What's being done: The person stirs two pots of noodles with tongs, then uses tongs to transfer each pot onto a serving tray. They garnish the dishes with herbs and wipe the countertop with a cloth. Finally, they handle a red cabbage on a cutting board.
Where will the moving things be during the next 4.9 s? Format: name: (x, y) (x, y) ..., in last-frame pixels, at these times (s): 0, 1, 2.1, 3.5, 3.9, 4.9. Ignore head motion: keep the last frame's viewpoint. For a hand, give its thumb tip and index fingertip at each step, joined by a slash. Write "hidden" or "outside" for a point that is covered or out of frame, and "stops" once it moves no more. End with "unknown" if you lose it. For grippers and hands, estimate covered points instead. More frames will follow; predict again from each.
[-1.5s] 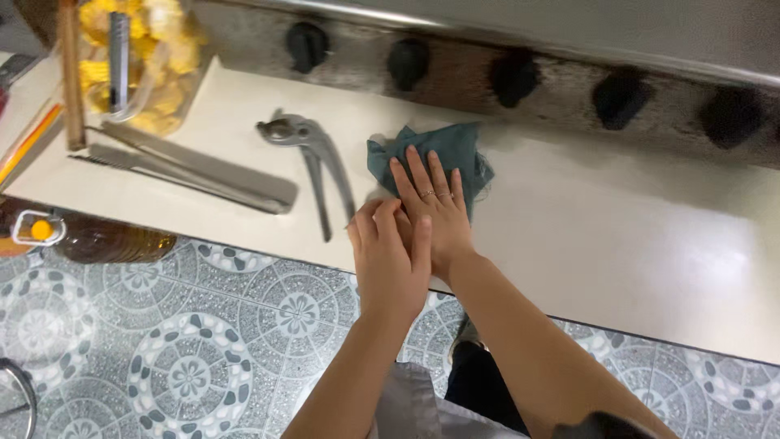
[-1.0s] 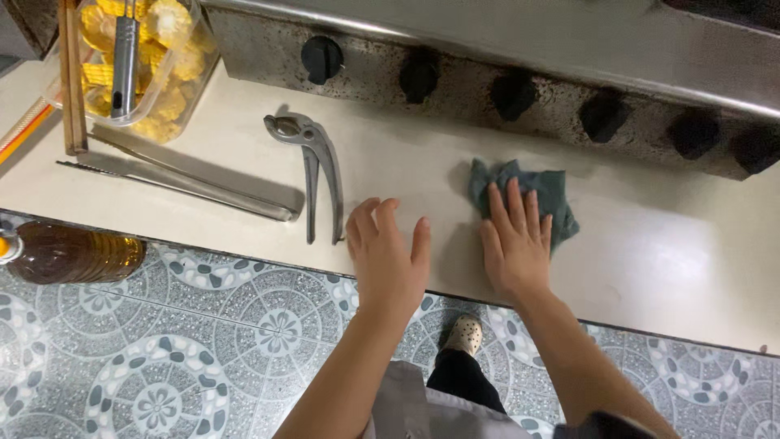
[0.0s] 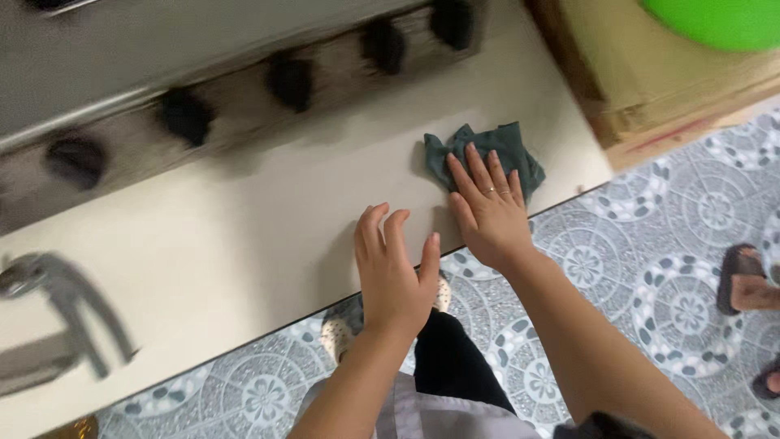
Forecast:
dark teal cloth: (485, 160) (457, 150) (452, 203) (458, 148) (466, 113) (399, 161)
left hand: (434, 239)/(404, 211) (418, 207)/(398, 180) (495, 209)/(475, 197) (431, 220)/(422, 208) (429, 212)/(415, 196) (354, 242)/(332, 232)
right hand: (456, 199)/(453, 160) (393, 194)/(408, 147) (402, 284)/(397, 213) (410, 199)/(417, 153) (427, 172)/(422, 126) (370, 211)/(369, 159)

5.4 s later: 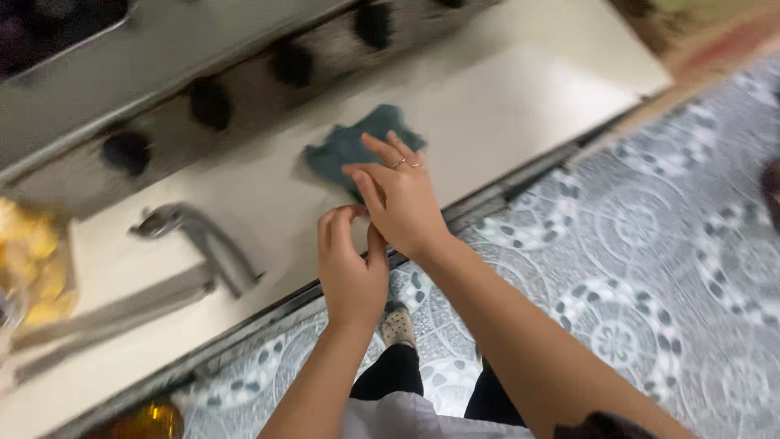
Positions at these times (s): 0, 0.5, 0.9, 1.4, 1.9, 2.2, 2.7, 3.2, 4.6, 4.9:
dark teal cloth: (362, 149) (313, 149) hidden hidden hidden hidden hidden hidden hidden hidden
left hand: (377, 226)/(363, 211) (609, 279)/(593, 279) (747, 419)/(738, 408) outside outside outside outside outside outside outside
right hand: (361, 178)/(351, 168) (673, 280)/(630, 272) outside/(767, 388) outside outside outside outside outside outside outside

